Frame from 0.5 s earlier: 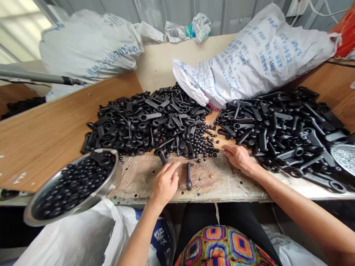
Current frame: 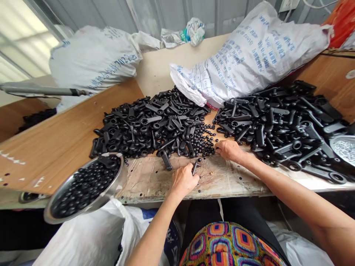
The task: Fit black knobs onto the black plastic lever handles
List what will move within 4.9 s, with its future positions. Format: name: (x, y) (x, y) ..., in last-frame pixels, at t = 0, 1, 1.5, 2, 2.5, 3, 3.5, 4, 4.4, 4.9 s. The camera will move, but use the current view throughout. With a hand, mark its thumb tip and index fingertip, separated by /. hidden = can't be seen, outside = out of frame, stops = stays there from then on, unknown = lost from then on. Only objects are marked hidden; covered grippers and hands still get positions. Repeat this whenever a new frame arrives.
black plastic lever handle: (195, 168) (209, 186) (212, 186) (220, 191) (222, 186) (333, 132) hidden hidden hidden hidden
black plastic lever handle: (166, 160) (166, 160) (166, 160) (166, 160) (166, 160) (166, 160) (164, 154) (163, 156) (173, 162) (172, 168)
small black knob: (216, 148) (221, 186) (221, 186) (225, 191) (227, 186) hidden hidden hidden hidden hidden
left hand: (194, 175)/(193, 174) (213, 186)/(215, 186) (214, 188)/(216, 189) (217, 191)/(219, 185) (221, 188)/(222, 186) (178, 156)/(168, 147) (169, 154)/(159, 151) (167, 158)/(162, 157) (177, 165)/(174, 160) (183, 170)/(183, 169)
right hand: (218, 150)/(218, 151) (222, 191)/(218, 183) (223, 189)/(217, 184) (228, 191)/(225, 188) (229, 184)/(225, 186) (342, 135)/(338, 132) (288, 126)/(284, 123) (249, 127)/(247, 126) (237, 158)/(235, 157) (217, 155)/(217, 157)

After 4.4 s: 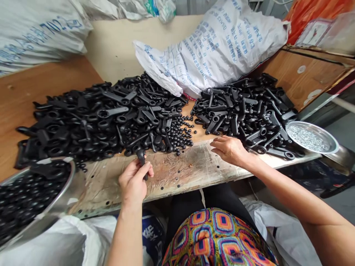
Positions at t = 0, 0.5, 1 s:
black plastic lever handle: (142, 161) (139, 168) (165, 185)
left hand: (148, 163)/(146, 157) (156, 168)/(156, 167) (171, 177)/(172, 167)
right hand: (213, 148)/(212, 147) (195, 147)/(195, 149) (197, 148)/(198, 148)

